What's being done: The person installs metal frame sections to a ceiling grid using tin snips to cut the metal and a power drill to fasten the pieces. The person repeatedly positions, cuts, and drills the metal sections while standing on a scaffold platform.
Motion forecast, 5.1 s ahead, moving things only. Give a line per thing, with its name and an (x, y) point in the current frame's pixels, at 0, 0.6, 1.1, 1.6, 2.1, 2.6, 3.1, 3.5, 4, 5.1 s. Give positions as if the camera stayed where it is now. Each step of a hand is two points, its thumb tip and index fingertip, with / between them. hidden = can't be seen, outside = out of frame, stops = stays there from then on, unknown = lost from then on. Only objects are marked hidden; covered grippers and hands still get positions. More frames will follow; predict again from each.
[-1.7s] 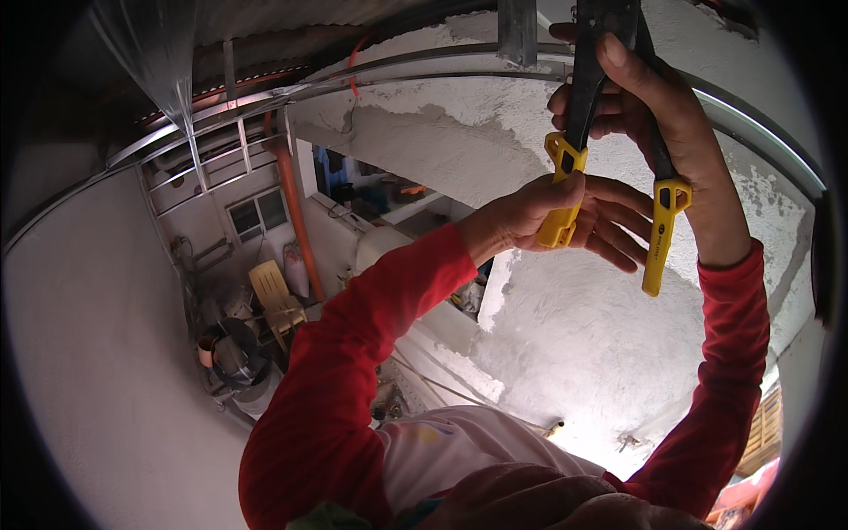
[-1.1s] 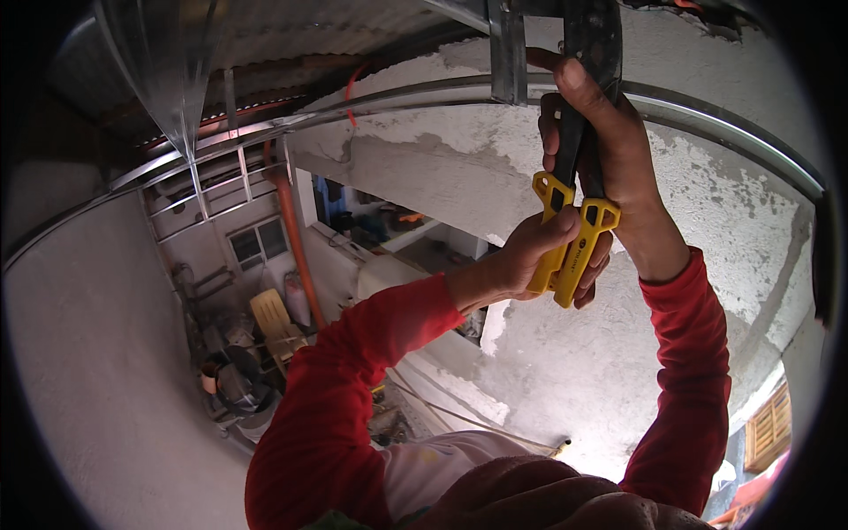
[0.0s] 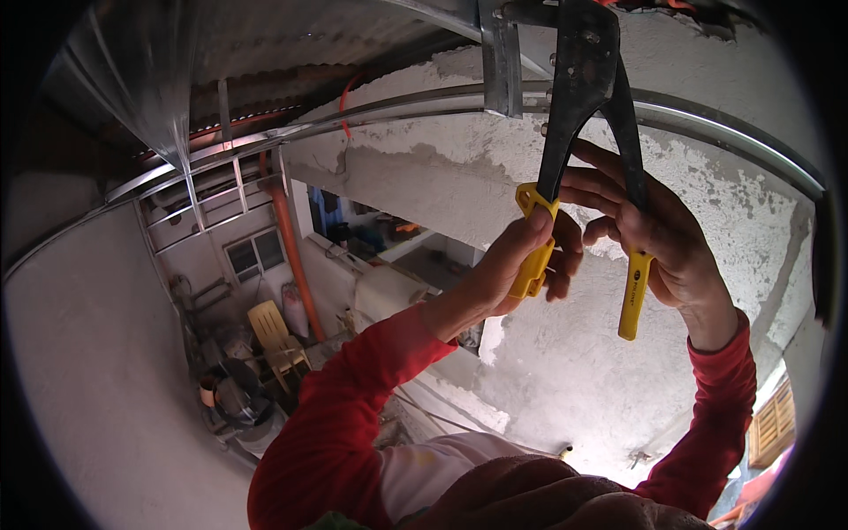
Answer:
black hand riveter with yellow handles: (587, 146) (593, 153) (575, 163) (599, 132) (600, 150) (592, 167) (592, 174) (590, 203) (602, 234) (500, 392)
left hand: (534, 204)/(577, 247) (529, 224)/(653, 292) (541, 230)/(585, 252) (548, 237)/(547, 248) (508, 217)/(625, 283) (489, 236)/(613, 267) (512, 255)/(622, 269) (473, 237)/(609, 251) (556, 295)/(581, 276) (460, 384)/(466, 393)
right hand: (633, 216)/(576, 162) (621, 160)/(540, 166) (585, 157)/(533, 159) (732, 283)/(694, 195) (697, 237)/(560, 151) (713, 268)/(546, 163) (661, 308)/(542, 193) (605, 315)/(545, 203) (571, 294)/(552, 220) (484, 402)/(484, 388)

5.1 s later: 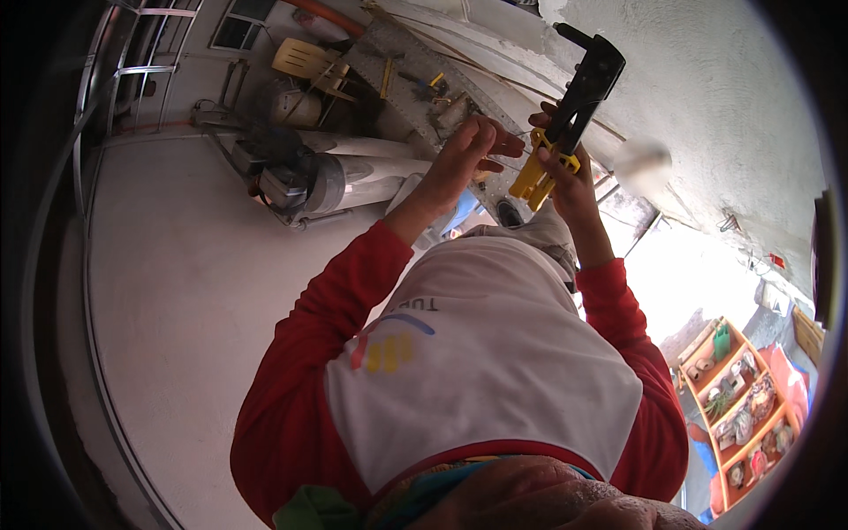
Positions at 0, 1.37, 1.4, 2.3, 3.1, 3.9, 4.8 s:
black hand riveter with yellow handles: (570, 119) (487, 199) (485, 199) (480, 169) hidden hidden hidden
yellow corded power drill: hidden (478, 157) (478, 157) (547, 133) (512, 81) hidden hidden
left hand: (483, 130)/(502, 137) (481, 205)/(494, 211) (479, 205)/(491, 211) (494, 177)/(504, 183) (486, 84)/(506, 78) unknown
right hand: (537, 153)/(538, 118) (522, 171)/(515, 162) (515, 167)/(506, 157) (573, 144)/(577, 144) (544, 145)/(551, 115) unknown

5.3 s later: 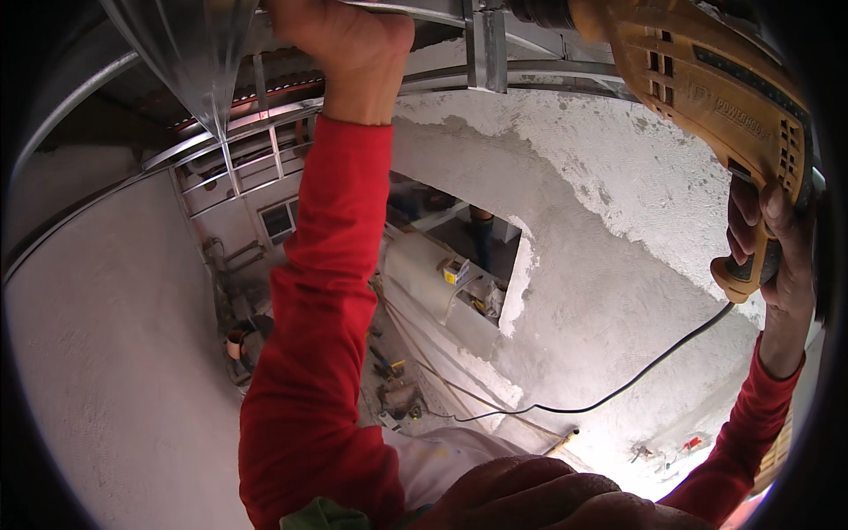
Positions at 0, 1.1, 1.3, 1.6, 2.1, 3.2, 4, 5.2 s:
yellow corded power drill: (709, 93) (708, 107) (704, 106) (708, 96) (707, 94) (713, 92) (717, 92) (609, 347)
right hand: (769, 189)/(729, 171) (747, 219)/(731, 176) (745, 216)/(731, 166) (748, 208)/(733, 176) (748, 202)/(733, 163) (753, 200)/(733, 158) (746, 204)/(746, 168) (613, 385)/(618, 372)

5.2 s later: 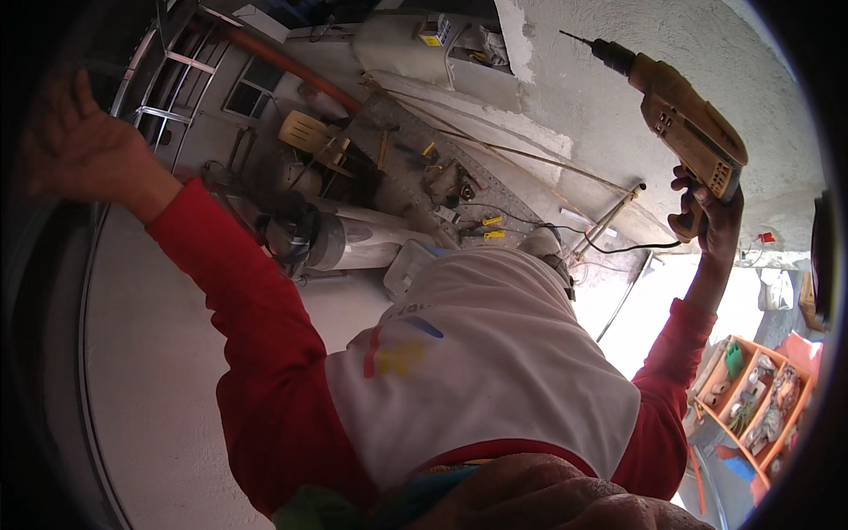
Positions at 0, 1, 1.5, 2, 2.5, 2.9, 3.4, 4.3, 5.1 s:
black hand riveter with yellow handles: (477, 229) (477, 229) (480, 229) (476, 255) (466, 287) (453, 267) (470, 228) (614, 242) (602, 245)
yellow corded power drill: (689, 126) (533, 190) (525, 185) (469, 168) (460, 170) (460, 171) (452, 183) stops
left hand: (103, 138)/(103, 85) (486, 248)/(476, 241) (474, 226)/(474, 222) (474, 260)/(472, 258) (469, 287)/(467, 290) (459, 268)/(451, 268) (470, 236)/(466, 235) (430, 30)/(429, 25) (436, 25)/(434, 22)
right hand: (697, 188)/(699, 158) (539, 190)/(543, 194) (538, 187)/(536, 190) (470, 167)/(470, 170) (466, 172)/(469, 174) (467, 171)/(469, 174) (476, 195)/(469, 180) (608, 249)/(615, 246) (592, 247)/(598, 253)

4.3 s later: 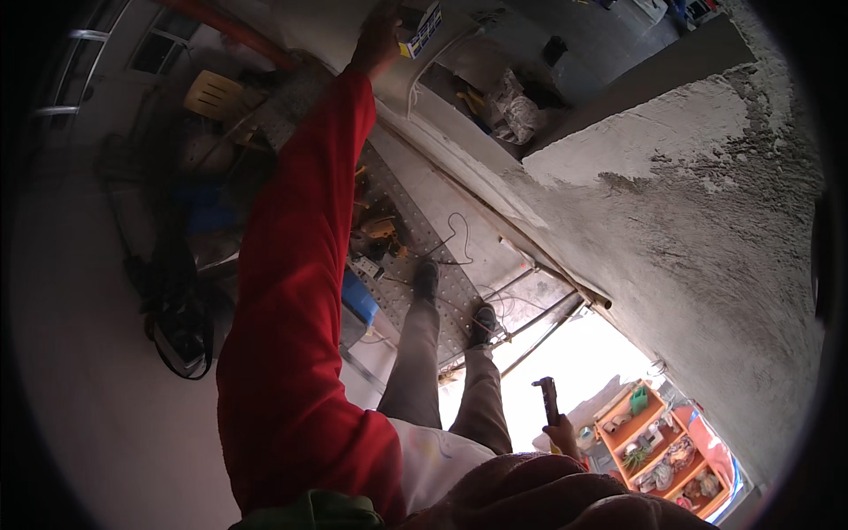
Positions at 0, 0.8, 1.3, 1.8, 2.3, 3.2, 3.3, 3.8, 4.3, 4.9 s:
black hand riveter with yellow handles: (553, 413) (539, 415) (532, 326) (550, 361) (566, 414) outside outside outside hidden hidden
small silver rivet: hidden hidden hidden (475, 305) (470, 391) outside outside hidden hidden hidden
left hand: (399, 34)/(401, 22) (414, 19)/(411, 11) (456, 124)/(460, 123) (466, 316)/(472, 302) (467, 398)/(463, 386) outside outside outside unknown
right hand: (543, 428)/(551, 421) (527, 430)/(531, 430) (516, 352)/(529, 336) (533, 377)/(549, 337) (543, 421)/(567, 376) outside/(419, 491) outside/(402, 505) outside unknown

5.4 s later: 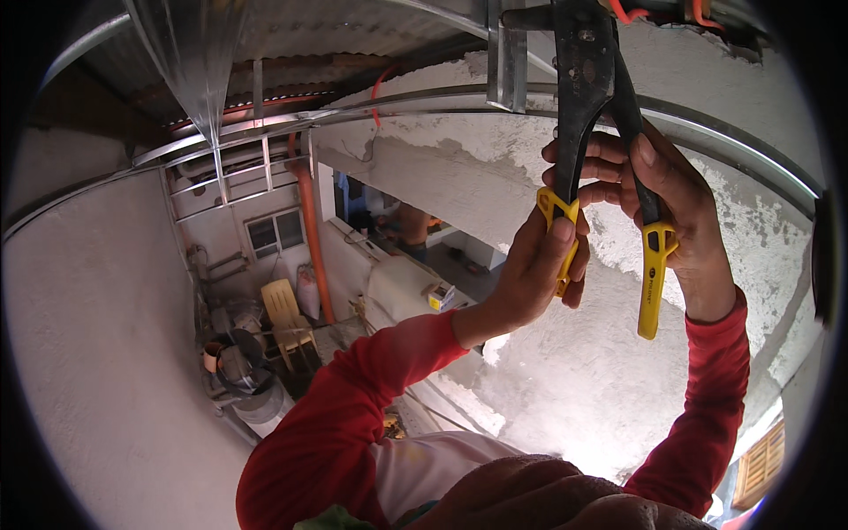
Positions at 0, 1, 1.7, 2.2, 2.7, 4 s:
black hand riveter with yellow handles: (596, 156) (590, 172) (594, 170) (582, 173) (597, 168) (631, 178)
left hand: (562, 217)/(586, 226) (584, 236)/(598, 252) (548, 219)/(610, 268) (551, 250)/(624, 300) (585, 236)/(597, 245) (586, 289)/(630, 295)
right hand: (646, 138)/(572, 119) (582, 210)/(579, 169) (625, 218)/(578, 155) (605, 173)/(543, 167) (596, 274)/(593, 193) (641, 296)/(628, 218)

